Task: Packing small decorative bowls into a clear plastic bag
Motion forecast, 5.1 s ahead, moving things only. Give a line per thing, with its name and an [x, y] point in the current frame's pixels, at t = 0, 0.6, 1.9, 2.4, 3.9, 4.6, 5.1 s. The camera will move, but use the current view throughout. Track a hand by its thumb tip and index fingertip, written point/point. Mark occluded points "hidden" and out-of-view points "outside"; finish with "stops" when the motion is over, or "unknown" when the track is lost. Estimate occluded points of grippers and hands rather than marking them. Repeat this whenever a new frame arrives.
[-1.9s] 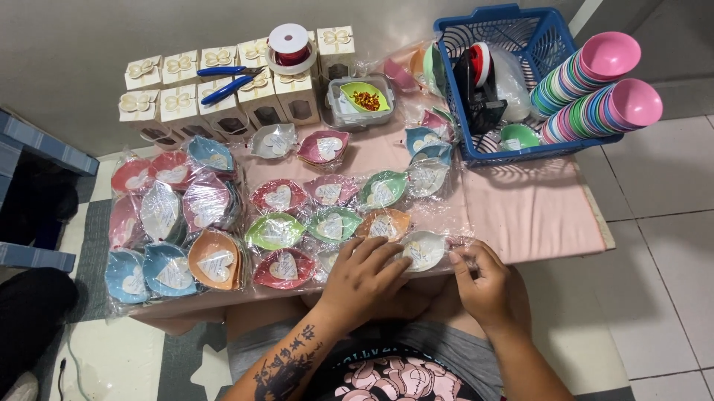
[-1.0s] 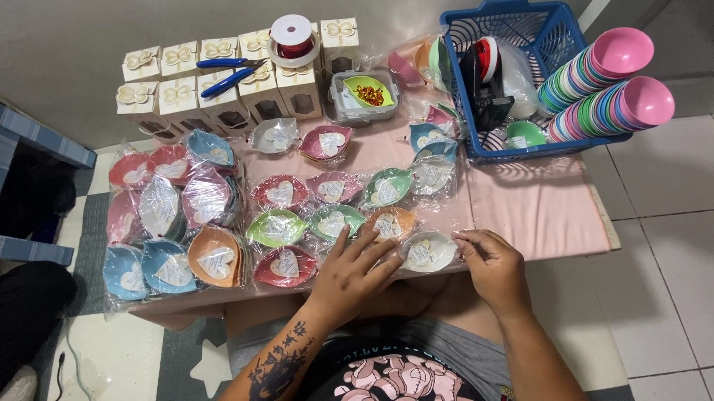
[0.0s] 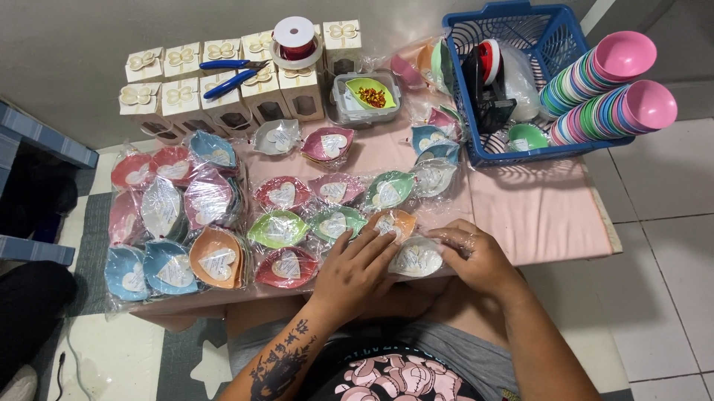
white leaf-shaped bowl: [417, 257] [416, 257] [414, 259] [415, 260] [411, 277] stops
left hand: [394, 273]/[399, 242] [395, 273]/[399, 241] [395, 275]/[401, 249] [402, 284]/[407, 249] [392, 238]/[396, 210] [389, 236]/[397, 218] [388, 237]/[398, 218]
right hand: [440, 250]/[426, 239] [438, 249]/[423, 238] [430, 248]/[420, 241] [432, 246]/[428, 240] [406, 205]/[401, 198] [491, 203]/[477, 192] [393, 157]/[377, 149]

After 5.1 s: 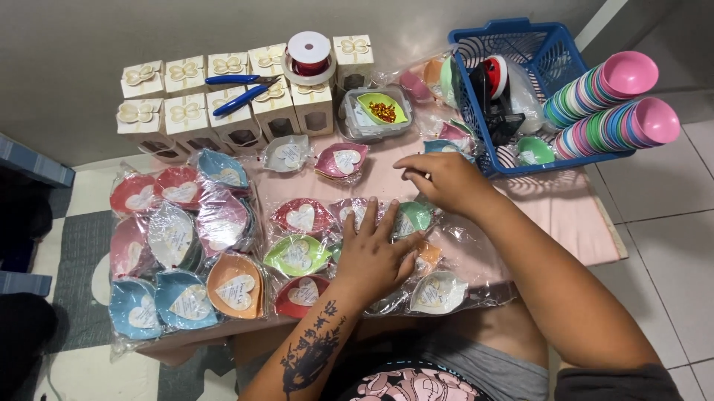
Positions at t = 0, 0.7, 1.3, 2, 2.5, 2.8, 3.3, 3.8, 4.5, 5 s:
pink leaf-shaped bowl: [343, 159] [364, 157] [395, 150] [540, 241] [463, 238] [461, 237] [462, 233] [442, 228] stops
left hand: [413, 254]/[419, 234] [411, 253]/[419, 233] [413, 254]/[421, 234] [413, 256]/[420, 231] [414, 256]/[420, 236] [413, 256]/[421, 234] [414, 258]/[416, 219] [415, 260]/[422, 222] [410, 255]/[426, 236] [433, 241]/[427, 246]
right hand: [417, 175]/[401, 166] [388, 156]/[391, 156] [409, 136]/[408, 131] [547, 234]/[548, 220] [504, 238]/[514, 219] [489, 250]/[492, 224] [489, 249]/[491, 239] [464, 248]/[471, 224] [449, 241]/[462, 229] [443, 249]/[457, 235]

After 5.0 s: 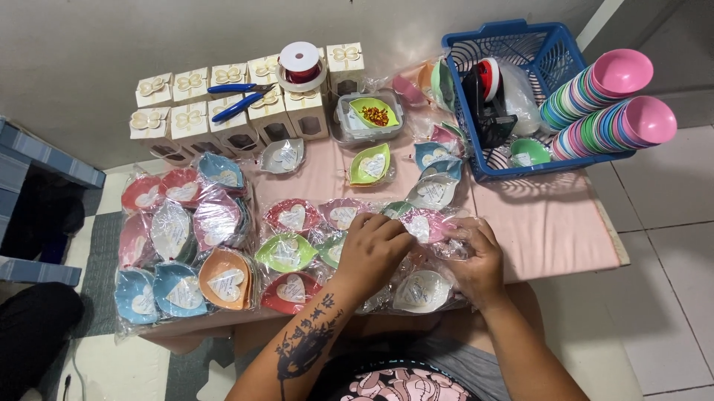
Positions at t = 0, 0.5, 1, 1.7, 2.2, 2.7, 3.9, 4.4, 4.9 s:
pink leaf-shaped bowl: [425, 226] [421, 221] [396, 216] [401, 213] stops
lime green leaf-shaped bowl: [369, 165] [369, 165] [369, 165] [369, 165] [369, 165] [366, 163] [448, 187] [524, 257] [446, 251]
left hand: [415, 240]/[409, 245] [419, 244]/[424, 232] [390, 245]/[380, 199] [392, 249]/[404, 225] [392, 249]/[405, 226] [385, 244]/[397, 222] stops
right hand: [430, 249]/[443, 235] [428, 236]/[427, 224] [422, 229]/[424, 222] [420, 228]/[415, 219] [482, 200]/[462, 203] [386, 174]/[387, 176] [469, 195]/[482, 182] [542, 252]/[558, 238] [467, 243]/[460, 231]

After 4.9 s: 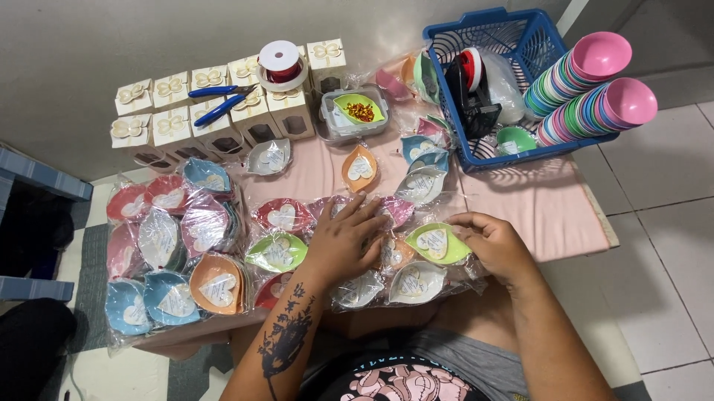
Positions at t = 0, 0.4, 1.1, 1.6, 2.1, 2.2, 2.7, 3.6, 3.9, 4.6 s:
lime green leaf-shaped bowl: [437, 243] [432, 237] [408, 243] [397, 245] [389, 249] [389, 249] [391, 229] stops
clear plastic bag of bowls: [355, 251] [354, 250] [354, 251] [353, 250] [352, 250] [351, 250] [349, 248] [347, 240] stops
left hand: [379, 241]/[385, 220] [380, 240]/[387, 219] [378, 239]/[387, 218] [377, 233]/[390, 213] [375, 236]/[389, 215] [376, 237]/[391, 218] [376, 233]/[380, 209] [391, 244]/[383, 205] [395, 243]/[385, 205] [400, 271]/[404, 235]
right hand: [458, 234]/[451, 222] [457, 246]/[449, 218] [444, 235]/[429, 225] [417, 236]/[414, 228] [431, 242]/[410, 231] [427, 240]/[409, 231] [432, 232]/[421, 225] [438, 219]/[424, 214] [442, 218]/[426, 212] [449, 253]/[443, 246]

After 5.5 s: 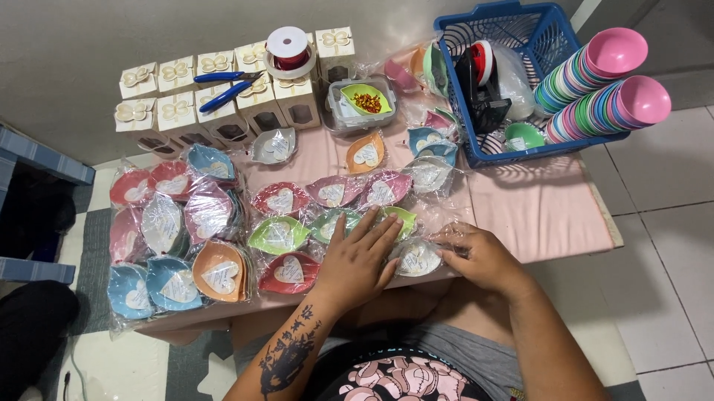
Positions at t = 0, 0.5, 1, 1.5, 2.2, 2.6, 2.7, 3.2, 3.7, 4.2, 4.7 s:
orange leaf-shaped bowl: [366, 153] [366, 153] [366, 153] [366, 153] [366, 153] [364, 153] [363, 153] [413, 142] [521, 214] [461, 235] [462, 235]
left hand: [396, 260]/[401, 221] [408, 269]/[409, 228] [409, 277]/[408, 225] [409, 278]/[412, 228] [402, 265]/[411, 229] stops
right hand: [444, 256]/[437, 245] [442, 244]/[439, 237] [449, 242]/[444, 240] [446, 249]/[442, 243] [463, 169]/[463, 164] [386, 155]/[379, 157] [385, 155]/[380, 159] [424, 154]/[435, 145] [532, 199]/[540, 185] [475, 216]/[471, 199] [495, 247]/[495, 230]

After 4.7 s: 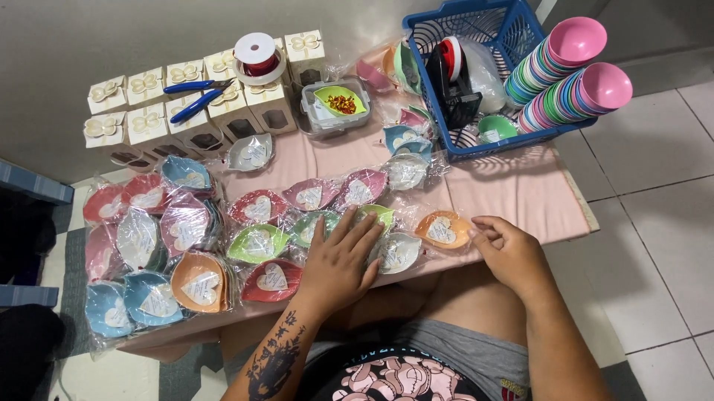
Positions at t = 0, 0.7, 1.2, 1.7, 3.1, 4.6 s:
orange leaf-shaped bowl: [443, 229] [428, 233] [422, 232] [410, 242] [403, 250] [400, 250]
left hand: [379, 260]/[382, 224] [385, 267]/[381, 225] [385, 267]/[382, 224] [387, 270]/[382, 224] [389, 276]/[380, 222] [389, 275]/[388, 224]
right hand: [475, 238]/[474, 222] [462, 229]/[452, 215] [452, 229]/[448, 226] [433, 228]/[429, 221] [418, 230]/[412, 228] [417, 234]/[414, 229]

